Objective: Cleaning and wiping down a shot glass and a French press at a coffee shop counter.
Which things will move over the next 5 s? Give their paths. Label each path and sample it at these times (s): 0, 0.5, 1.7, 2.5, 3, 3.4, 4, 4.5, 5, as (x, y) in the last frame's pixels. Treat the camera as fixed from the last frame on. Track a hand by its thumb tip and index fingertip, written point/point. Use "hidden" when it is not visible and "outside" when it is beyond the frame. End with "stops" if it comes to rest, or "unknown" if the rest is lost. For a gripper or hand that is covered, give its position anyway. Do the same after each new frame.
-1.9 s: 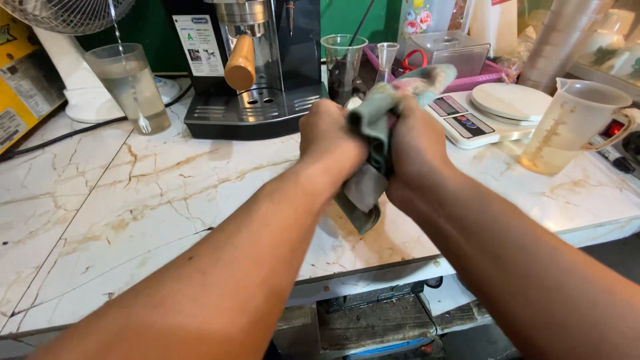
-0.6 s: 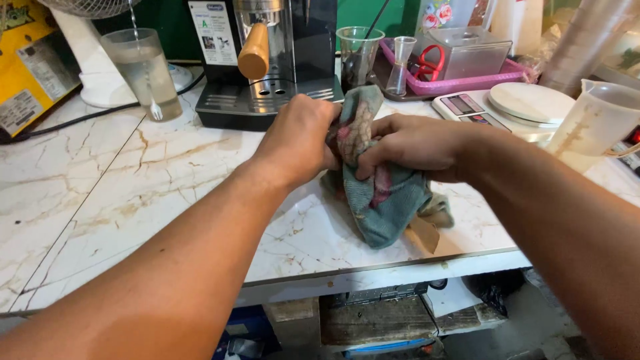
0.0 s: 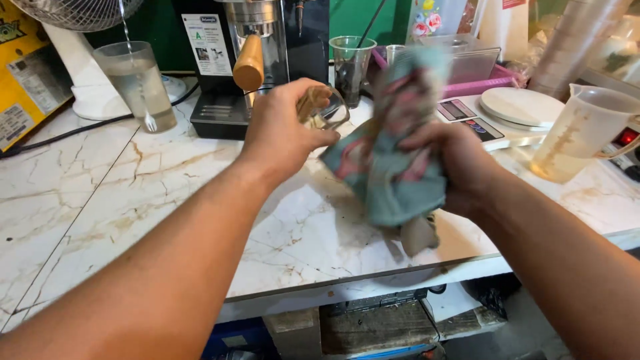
clear shot glass: (322, 108) (326, 133) (344, 99) (373, 109) (374, 109) (367, 124) (333, 130) hidden hidden
green patterned towel: (395, 150) (379, 158) (364, 191) (379, 196) (381, 189) (379, 180) (348, 194) (337, 211) (326, 279)
left hand: (339, 140)/(331, 101) (353, 153)/(351, 109) (371, 115)/(344, 77) (401, 121)/(378, 85) (410, 118)/(384, 83) (381, 123)/(365, 108) (337, 142)/(333, 125) (343, 154)/(327, 138) (320, 222)/(286, 184)
right hand: (405, 139)/(384, 134) (390, 159)/(368, 130) (382, 124)/(348, 140) (399, 135)/(367, 135) (412, 125)/(376, 129) (382, 137)/(354, 136) (369, 133)/(331, 148) (366, 139)/(322, 150) (353, 195)/(262, 210)

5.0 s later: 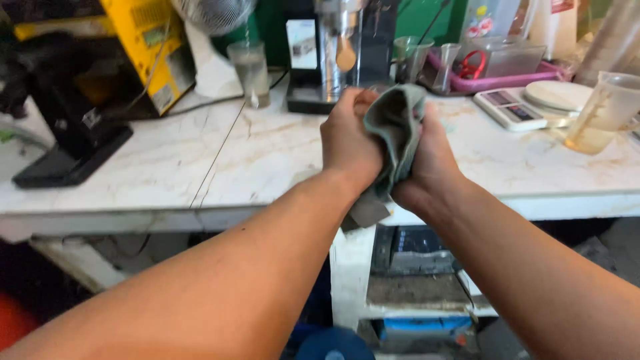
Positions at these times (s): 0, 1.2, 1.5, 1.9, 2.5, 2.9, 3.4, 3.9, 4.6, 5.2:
clear shot glass: hidden (295, 199) (269, 218) (269, 242) (275, 254) (233, 272) (250, 254) (252, 207) (262, 221) (271, 219)
green patterned towel: (390, 145) (298, 303) (271, 326) (287, 329) (310, 332) (300, 332) (296, 329) (263, 335) (293, 322) (268, 336)
left hand: (385, 125)/(368, 102) (308, 248)/(291, 212) (294, 249)/(280, 220) (294, 283)/(296, 239) (286, 282)/(285, 256) (241, 303)/(265, 267) (244, 220)/(257, 240) (263, 185)/(291, 202) (273, 207)/(294, 222) (274, 186)/(300, 216)
right hand: (407, 97)/(360, 106) (305, 218)/(267, 241) (309, 217)/(255, 251) (295, 219)/(255, 235) (280, 269)/(285, 266) (296, 251)/(298, 252) (257, 292)/(271, 266) (244, 269)/(231, 275) (268, 281)/(277, 271) (251, 308)/(237, 304)

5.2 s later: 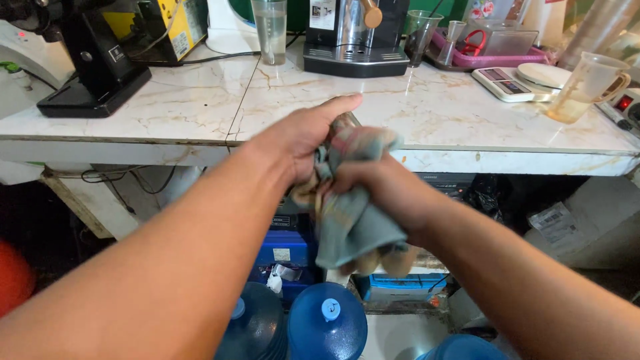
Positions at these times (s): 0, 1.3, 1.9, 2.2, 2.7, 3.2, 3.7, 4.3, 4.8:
clear shot glass: (343, 127) (338, 135) (339, 140) (340, 145) (327, 152) (341, 141) (357, 121) (363, 96) (367, 75)
green patterned towel: (355, 205) (352, 217) (351, 226) (352, 220) (340, 235) (365, 228) (380, 200) (382, 160) (384, 124)
left hand: (353, 96)/(366, 127) (349, 112)/(352, 132) (351, 118)/(350, 133) (355, 119)/(358, 141) (341, 125)/(354, 152) (348, 113)/(367, 130) (364, 89)/(375, 112) (368, 69)/(379, 83) (376, 42)/(377, 61)
right hand: (343, 182)/(326, 184) (333, 197)/(326, 198) (342, 191)/(331, 185) (343, 197)/(326, 191) (346, 191)/(322, 199) (374, 178)/(343, 180) (383, 150)/(362, 159) (385, 121)/(365, 129) (380, 97)/(372, 105)

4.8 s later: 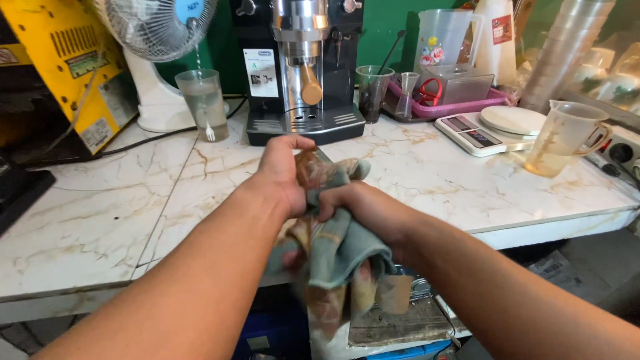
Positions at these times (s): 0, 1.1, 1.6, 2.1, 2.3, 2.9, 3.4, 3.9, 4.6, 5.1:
clear shot glass: (312, 167) hidden (314, 151) (308, 164) (274, 147) (278, 147) (291, 149) (267, 152) (257, 168) (270, 175)
green patterned towel: (335, 245) (320, 212) (324, 211) (330, 217) (352, 202) (344, 207) (331, 209) (327, 202) (369, 202) (388, 202)
left hand: (317, 130)/(322, 150) (310, 141)/(308, 155) (310, 140)/(317, 145) (301, 139)/(312, 148) (260, 125)/(277, 130) (231, 127)/(279, 143) (304, 130)/(306, 144) (252, 133)/(271, 143) (233, 147)/(253, 155) (249, 152)/(269, 163)
right hand: (325, 212)/(318, 217) (307, 176)/(299, 188) (313, 175)/(303, 187) (333, 180)/(306, 187) (377, 154)/(339, 152) (365, 161)/(332, 161) (344, 174)/(325, 165) (358, 149)/(340, 135) (415, 171)/(409, 168) (461, 184)/(469, 166)

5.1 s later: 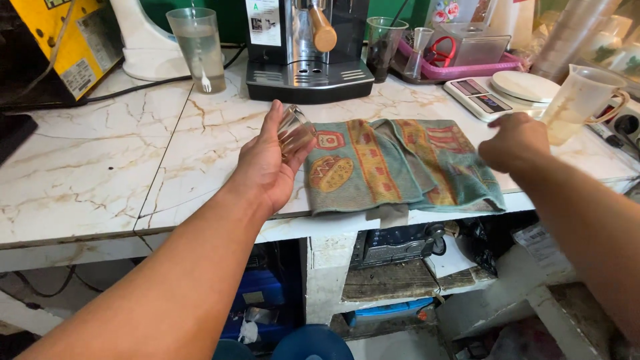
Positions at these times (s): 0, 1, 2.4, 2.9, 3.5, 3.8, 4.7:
clear shot glass: (294, 130) (261, 67) (155, 107) (237, 124) (318, 121) (258, 112) (306, 125)
green patterned towel: (400, 167) (373, 166) (304, 166) (316, 173) (381, 172) (319, 170) (339, 181)
left hand: (275, 105)/(292, 118) (246, 41)/(264, 53) (124, 84)/(142, 93) (215, 98)/(233, 102) (302, 97)/(317, 101) (236, 90)/(252, 95) (273, 104)/(307, 111)
right hand: (476, 150)/(485, 133) (314, 156)/(305, 149) (218, 158)/(250, 156) (373, 155)/(389, 162) (429, 122)/(436, 127) (333, 119)/(325, 115) (331, 116)/(323, 118)

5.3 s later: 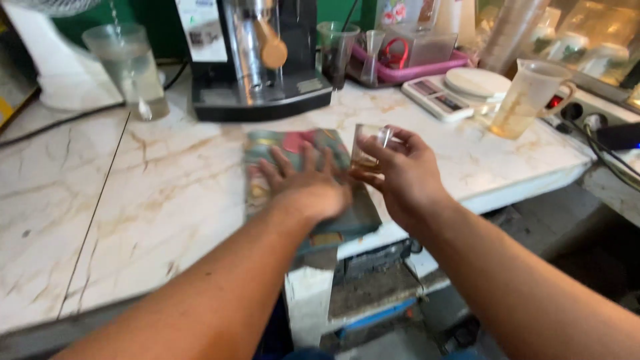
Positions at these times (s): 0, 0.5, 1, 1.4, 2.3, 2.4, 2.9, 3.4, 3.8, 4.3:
clear shot glass: (369, 151) (415, 88) (425, 89) (457, 90) outside outside outside outside outside outside
green patterned towel: (310, 187) (385, 140) (389, 142) (419, 145) outside outside outside outside outside outside
left hand: (355, 179)/(327, 145) (431, 143)/(417, 120) (395, 111)/(378, 103) (440, 107)/(437, 120) outside outside outside outside outside outside
right hand: (369, 141)/(384, 132) (414, 81)/(416, 82) (430, 81)/(429, 79) (466, 83)/(460, 81) outside outside outside outside outside outside

